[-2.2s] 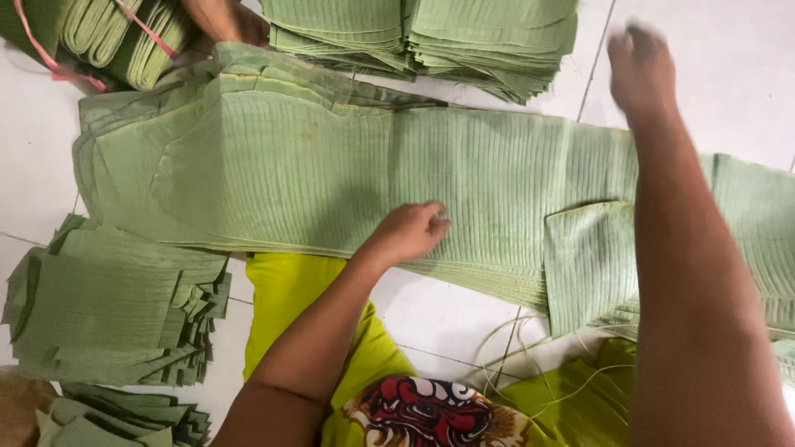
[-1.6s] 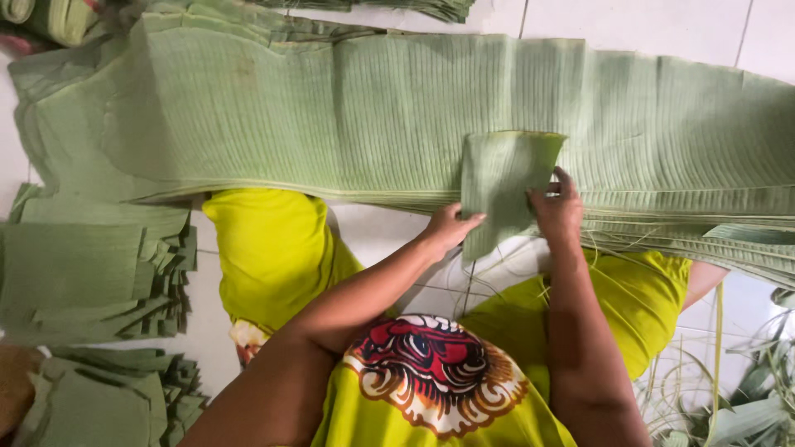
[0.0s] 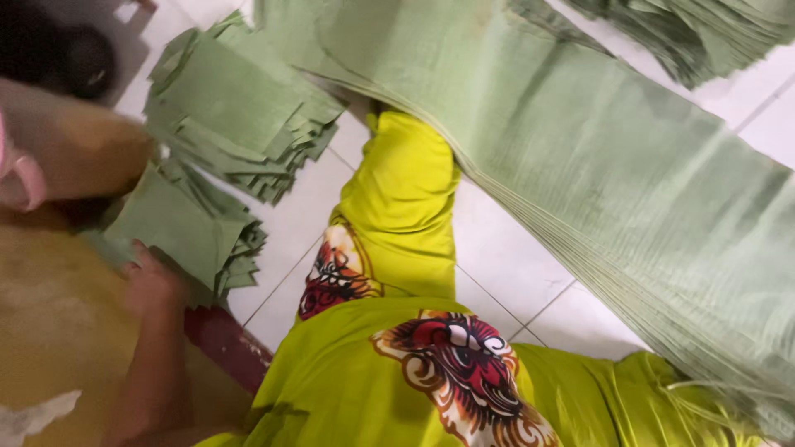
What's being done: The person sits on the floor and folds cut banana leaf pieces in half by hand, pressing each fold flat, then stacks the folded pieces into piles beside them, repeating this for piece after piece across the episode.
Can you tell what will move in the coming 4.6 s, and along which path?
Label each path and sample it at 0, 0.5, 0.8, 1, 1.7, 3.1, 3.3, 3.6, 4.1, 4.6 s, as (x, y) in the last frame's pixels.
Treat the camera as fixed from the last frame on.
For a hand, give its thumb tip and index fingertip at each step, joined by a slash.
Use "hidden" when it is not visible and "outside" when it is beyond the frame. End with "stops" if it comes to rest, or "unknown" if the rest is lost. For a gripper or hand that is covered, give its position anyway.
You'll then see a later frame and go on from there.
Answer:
long banana leaf: (584, 155) (584, 155) (584, 155) (584, 155) (721, 228) (706, 229) (691, 226) (684, 227) (690, 224) (752, 251)
left hand: (169, 269)/(136, 244) (435, 158)/(452, 137) (557, 214)/(564, 203) (557, 220)/(561, 212) (537, 207)/(564, 192) (562, 172)/(571, 141) (563, 203)/(591, 191) (566, 213)/(587, 199) (566, 213)/(588, 202) (569, 218)/(580, 199)

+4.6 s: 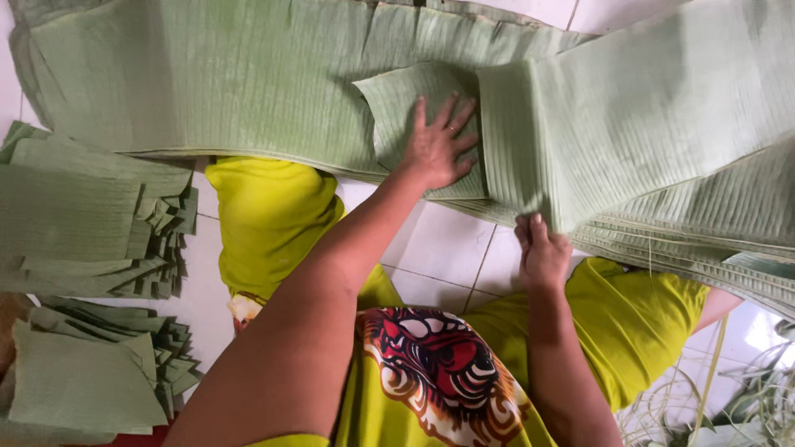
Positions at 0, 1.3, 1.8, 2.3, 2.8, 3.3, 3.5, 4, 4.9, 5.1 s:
long banana leaf: (646, 112) (579, 89) (643, 148) (597, 98) (571, 89) (630, 126) (681, 148) (574, 104) (622, 133) (655, 166)
left hand: (474, 161)/(476, 137) (474, 165)/(489, 140) (476, 170)/(479, 141) (410, 95)/(400, 66) (472, 167)/(489, 141) (474, 168)/(468, 146) (480, 165)/(488, 131) (439, 111)/(420, 69) (471, 161)/(470, 136) (476, 161)/(483, 129)
right hand: (541, 217)/(535, 212) (548, 172)/(539, 169) (570, 262)/(565, 263) (475, 218)/(477, 224) (535, 173)/(530, 182) (536, 237)/(531, 237) (618, 278)/(613, 275) (445, 210)/(444, 220) (542, 235)/(537, 236) (607, 274)/(605, 271)

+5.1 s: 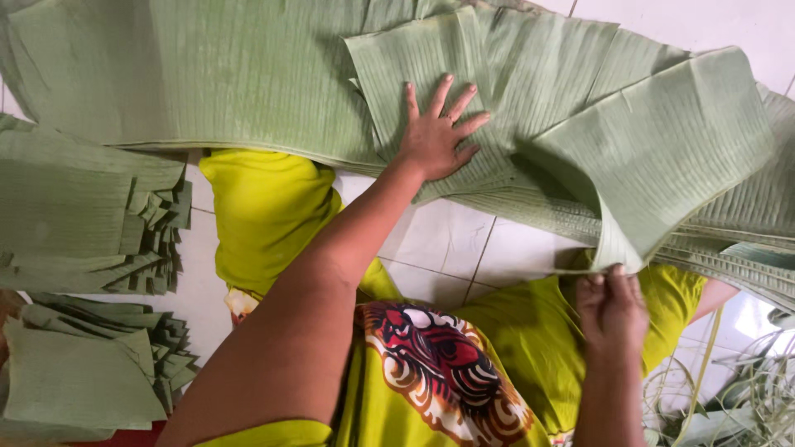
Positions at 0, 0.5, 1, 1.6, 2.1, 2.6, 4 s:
long banana leaf: (658, 155) (527, 94) (528, 94) (600, 186) (470, 108) (467, 107) (82, 126)
left hand: (478, 151)/(484, 117) (479, 142)/(491, 111) (482, 156)/(496, 130) (483, 156)/(493, 121) (484, 137)/(492, 106) (477, 158)/(492, 134) (106, 136)/(67, 154)
right hand: (608, 264)/(606, 261) (445, 201)/(445, 208) (543, 155)/(538, 156) (618, 284)/(611, 278) (445, 202)/(444, 209) (521, 158)/(518, 166) (506, 219)/(503, 214)

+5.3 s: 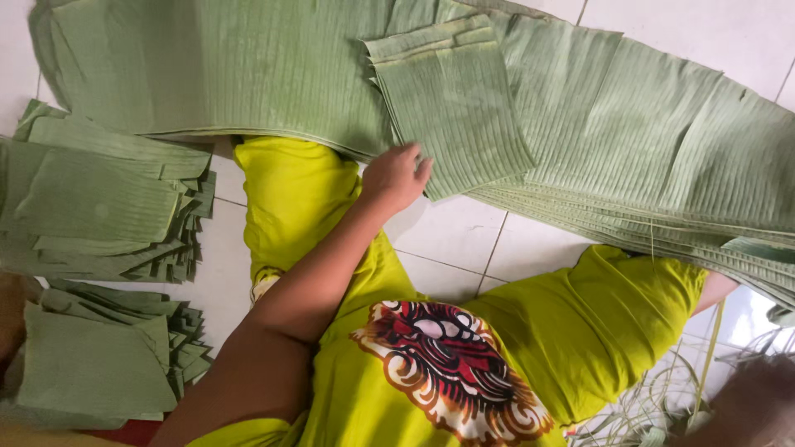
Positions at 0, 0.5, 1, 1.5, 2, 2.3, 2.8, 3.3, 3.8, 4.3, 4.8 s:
stack of torn banana leaf squares: (451, 109) (458, 115) (501, 146) outside outside outside outside outside hidden hidden hidden
rounded banana leaf tip piece: hidden (397, 96) (397, 96) (397, 96) (431, 96) (437, 117) (232, 82) (70, 321) (111, 340) stops
long banana leaf: (547, 106) (547, 106) (547, 106) (547, 106) (547, 106) (547, 106) (547, 106) (547, 106) (547, 106) (547, 106) (504, 88)
left hand: (427, 166)/(413, 161) (427, 159)/(416, 174) (447, 166)/(440, 169) (422, 125)/(405, 93) (418, 138)/(404, 101) (414, 130)/(404, 108) (205, 103)/(203, 96) (34, 359)/(28, 361) (41, 311)/(12, 331) (436, 151)/(444, 135) (451, 152)/(451, 143)
right hand: (755, 350)/(768, 342) (509, 148)/(522, 141) (511, 208)/(511, 199) (652, 38)/(682, 11) outside outside (524, 192)/(521, 184) (516, 190)/(510, 186) (521, 193)/(509, 192) (541, 195)/(539, 180) (556, 187)/(543, 177)

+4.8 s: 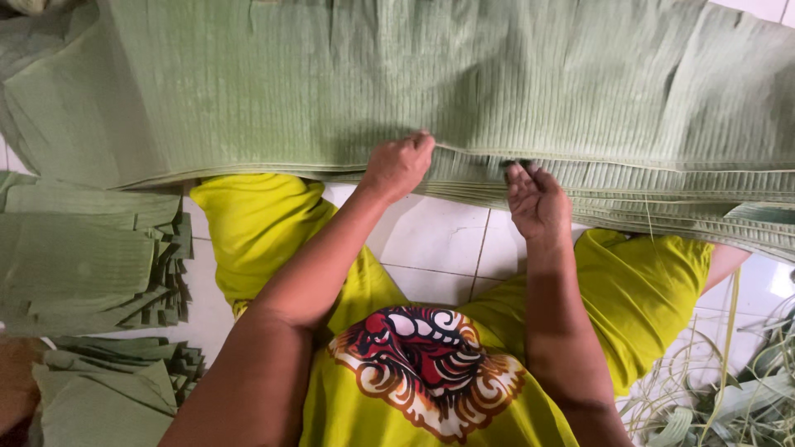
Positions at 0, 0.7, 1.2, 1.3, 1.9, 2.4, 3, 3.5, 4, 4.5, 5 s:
long banana leaf: (472, 75) (468, 69) (546, 48) (546, 49) (538, 47) (556, 59) (545, 71) (646, 104) (531, 77) stops
left hand: (426, 150)/(425, 141) (403, 159)/(429, 125) (430, 181)/(428, 156) (427, 174)/(428, 159) (431, 172)/(430, 161) (417, 152)/(415, 130) (460, 172)/(470, 151) (461, 165)/(464, 130) (435, 129)/(436, 93) (437, 152)/(439, 115) (458, 176)/(470, 155)

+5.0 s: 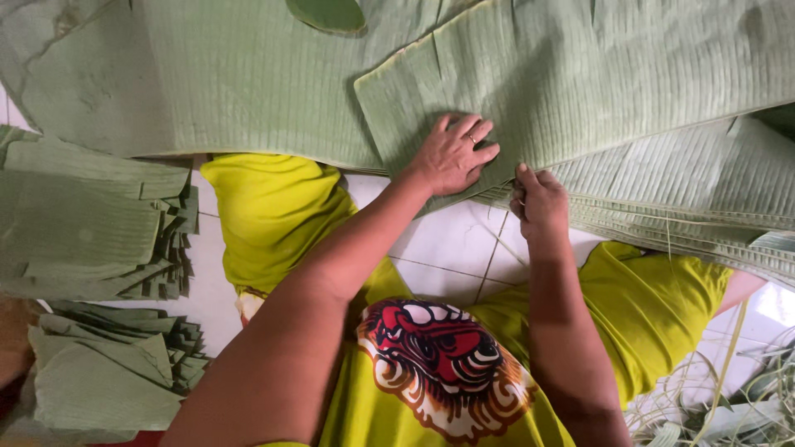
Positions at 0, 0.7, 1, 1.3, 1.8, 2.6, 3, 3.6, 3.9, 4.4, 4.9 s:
long banana leaf: (571, 81) (597, 106) (575, 101) (569, 102) (575, 100) (627, 154) (500, 99) (480, 104) (479, 99) (540, 83) (500, 123)
left hand: (477, 170)/(492, 150) (438, 55)/(424, 14) (468, 132)/(482, 96) (468, 139)/(476, 99) (484, 176)/(503, 162) (477, 134)/(484, 110) (424, 71)/(414, 31) (447, 128)/(457, 91) (459, 148)/(478, 125) (466, 150)/(483, 123) (409, 39)/(387, 2)
right hand: (526, 167)/(526, 179) (442, 244)/(431, 246) (424, 246)/(418, 248) (584, 291)/(577, 277) (538, 191)/(531, 198) (578, 231)/(563, 237) (421, 218)/(412, 227) (559, 286)/(559, 281) (556, 184)/(552, 177) (541, 171)/(543, 177) (480, 236)/(485, 258)

